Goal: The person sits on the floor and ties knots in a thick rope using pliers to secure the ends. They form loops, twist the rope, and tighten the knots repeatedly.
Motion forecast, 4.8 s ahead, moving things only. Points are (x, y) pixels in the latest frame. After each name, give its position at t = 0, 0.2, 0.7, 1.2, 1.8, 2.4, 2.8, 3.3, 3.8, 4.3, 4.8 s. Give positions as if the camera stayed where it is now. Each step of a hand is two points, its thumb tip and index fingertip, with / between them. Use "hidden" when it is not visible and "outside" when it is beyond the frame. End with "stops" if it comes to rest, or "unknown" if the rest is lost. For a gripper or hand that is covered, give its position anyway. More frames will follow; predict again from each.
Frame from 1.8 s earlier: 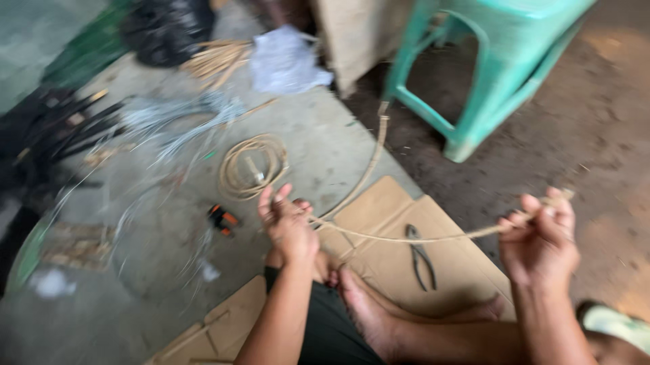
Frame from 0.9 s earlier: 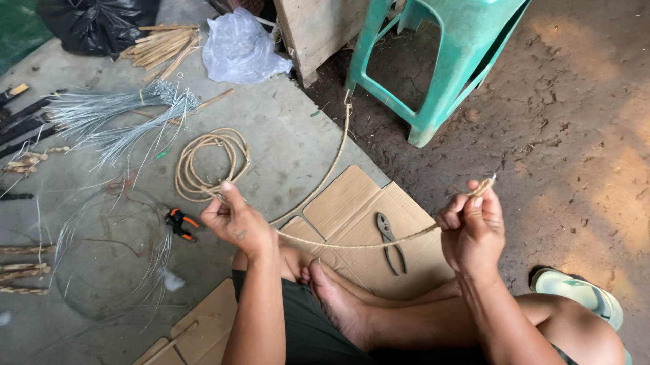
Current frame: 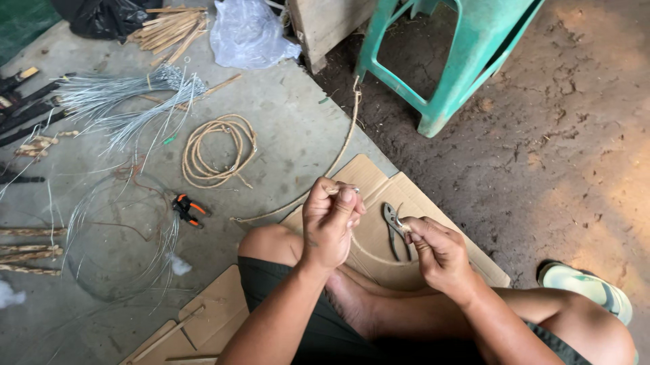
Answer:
short jute-wrapped rope with wire ends: (378, 260) (390, 276) (390, 282) (385, 285) (388, 296) (425, 184) (404, 183) (385, 184) (393, 188) (376, 202) (400, 214)
left hand: (347, 190)/(345, 196) (352, 188)/(344, 198) (382, 211)/(371, 219) (384, 224)/(372, 230) (375, 222)/(370, 230) (318, 231)/(326, 240) (366, 223)/(377, 228) (367, 231)/(380, 252) (365, 236)/(376, 258) (342, 215)/(357, 240) (379, 232)/(382, 261)
right hand: (415, 229)/(405, 220) (433, 224)/(424, 214) (418, 235)/(408, 228) (408, 245)/(395, 237) (399, 237)/(388, 230) (461, 206)/(434, 209) (438, 195)/(418, 203) (413, 196)/(415, 194) (420, 188)/(421, 188) (397, 217)/(393, 218) (420, 217)/(411, 207)

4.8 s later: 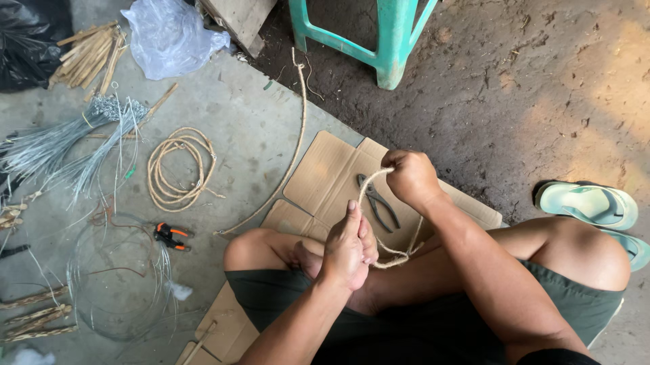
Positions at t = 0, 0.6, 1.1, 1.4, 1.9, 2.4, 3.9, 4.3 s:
short jute-wrapped rope with wire ends: (371, 177) (367, 187) (365, 183) (291, 152) (266, 170) (367, 185) (289, 193) (302, 190)
grey metal pliers: (375, 200) (375, 200) (375, 200) (375, 200) (375, 200) (375, 200) (370, 173) (348, 214)
left hand: (348, 204)/(358, 233) (350, 210)/(357, 239) (349, 211)/(358, 237) (278, 212)/(305, 235) (247, 204)/(264, 225) (334, 205)/(335, 193) (286, 207)/(306, 175) (297, 209)/(313, 182)
right hand: (396, 174)/(384, 165) (385, 176)/(377, 163) (380, 174)/(370, 156) (386, 159)/(374, 153) (377, 168)/(359, 163) (363, 179)/(360, 176) (388, 204)/(374, 192) (370, 240)/(356, 227)

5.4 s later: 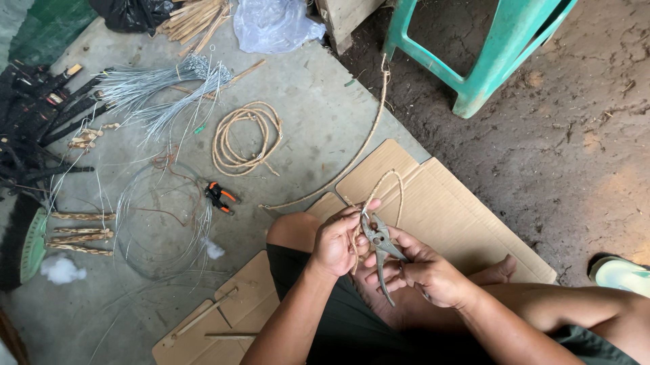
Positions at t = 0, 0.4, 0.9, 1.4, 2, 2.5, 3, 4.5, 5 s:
short jute-wrapped rope with wire ends: (374, 193) (381, 195) (398, 189) (393, 194) (381, 219) (333, 187) (295, 150) (351, 227) (352, 227)
grey metal pliers: (383, 248) (389, 241) (381, 234) (379, 233) (390, 241) (404, 263) (445, 214) (416, 241) (415, 239)
left hand: (354, 216)/(373, 203) (361, 214)/(376, 204) (405, 233)/(390, 235) (403, 238)/(391, 240) (376, 232)/(402, 211) (346, 207)/(359, 178) (397, 210)/(407, 175) (417, 253)/(434, 218) (412, 256)/(433, 212)
right hand: (402, 275)/(375, 230) (396, 261)/(381, 234) (389, 259)/(390, 269) (387, 268)/(384, 275) (401, 266)/(391, 273) (416, 276)/(386, 255) (437, 247)/(424, 199) (414, 253)/(416, 232) (411, 251)/(411, 233)

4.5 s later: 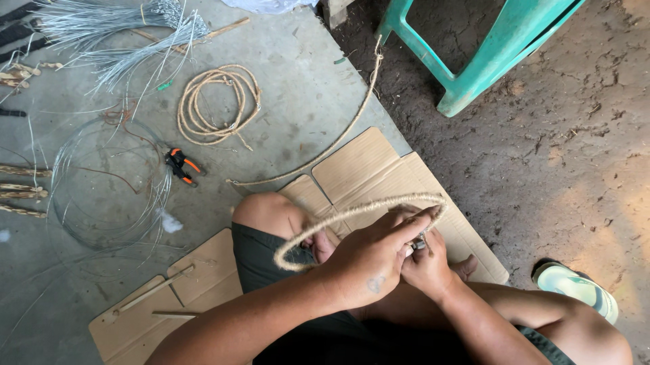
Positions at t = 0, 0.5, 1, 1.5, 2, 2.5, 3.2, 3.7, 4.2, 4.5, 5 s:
short jute-wrapped rope with wire ends: (340, 216) (341, 216) (335, 208) (320, 169) (333, 226) (291, 169) (303, 173) (302, 182) stops
grey metal pliers: (418, 243) (416, 241) (416, 245) (410, 247) (405, 238) (396, 228) (388, 234) (389, 237) stops
left hand: (406, 249)/(429, 216) (400, 251)/(430, 209) (400, 252)/(426, 214) (398, 251)/(418, 215) (371, 224)/(390, 194) (371, 217)/(379, 181) (375, 232)/(385, 197) (377, 238)/(387, 201) stops
right hand: (393, 243)/(399, 223) (391, 241)/(394, 223) (389, 240)/(395, 226) (396, 247)/(395, 235) (395, 265)/(377, 229) (394, 260)/(383, 219) (398, 258)/(380, 226) (402, 257)/(383, 225) (402, 256)/(385, 227) (404, 254)/(388, 224) (400, 254)/(387, 233)

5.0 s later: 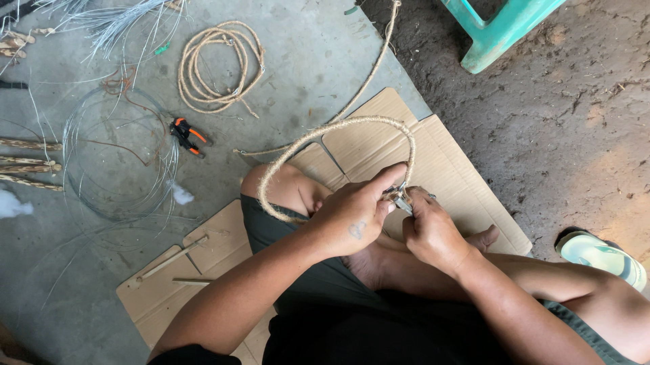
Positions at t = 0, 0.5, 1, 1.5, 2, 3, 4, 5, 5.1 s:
short jute-wrapped rope with wire ends: (307, 139) (334, 116) (367, 70) (364, 69) (307, 45) (359, 183) (385, 217) (378, 211) (378, 212)
grey metal pliers: (404, 205) (436, 190) (487, 162) (483, 164) (445, 182) hidden hidden (468, 192) (468, 192)
left hand: (389, 205)/(403, 164) (414, 190)/(435, 150) (445, 161)/(470, 116) (443, 164)/(472, 121) (403, 137)/(412, 90) (389, 146)/(389, 137) (387, 166)/(397, 143) (382, 152)/(389, 120) (382, 156)/(389, 105)
right hand: (413, 220)/(400, 198) (424, 194)/(423, 183) (440, 165)/(436, 158) (435, 173)/(429, 163) (422, 188)/(407, 178) (412, 161)/(403, 153) (409, 159)/(404, 151) (400, 169)/(396, 159) (400, 168)/(399, 161)

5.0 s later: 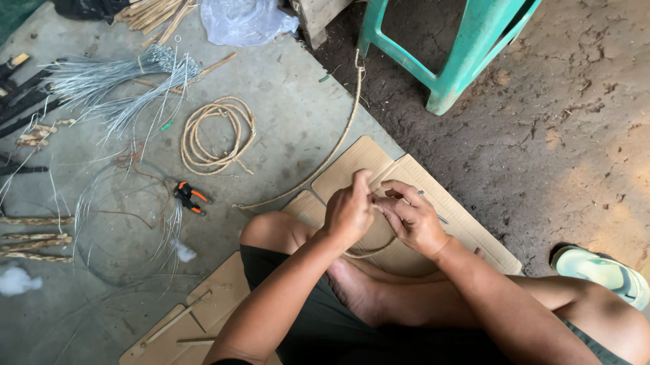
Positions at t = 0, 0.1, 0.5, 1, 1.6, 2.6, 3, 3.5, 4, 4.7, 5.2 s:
short jute-wrapped rope with wire ends: (371, 251) (371, 252) (375, 252) (392, 224) (379, 200) (390, 204) (368, 235) (367, 208) (359, 220) (385, 234) (399, 250)
left hand: (368, 199)/(368, 171) (368, 202)/(365, 159) (383, 206)/(355, 159) (391, 212)/(397, 186) (389, 214)/(384, 211) (379, 223)/(379, 218) (365, 215)/(370, 210) (339, 205)/(339, 198) (345, 204)/(346, 193) (371, 235)/(341, 186) (387, 222)/(390, 208)
right hand: (382, 210)/(376, 201) (383, 209)/(379, 203) (395, 200)/(396, 197) (407, 212)/(403, 209) (402, 207)/(397, 208) (389, 218)/(391, 220) (386, 218)/(390, 222) (396, 219)/(398, 217) (377, 231)/(383, 199) (394, 212)/(387, 215) (402, 213)/(397, 219)

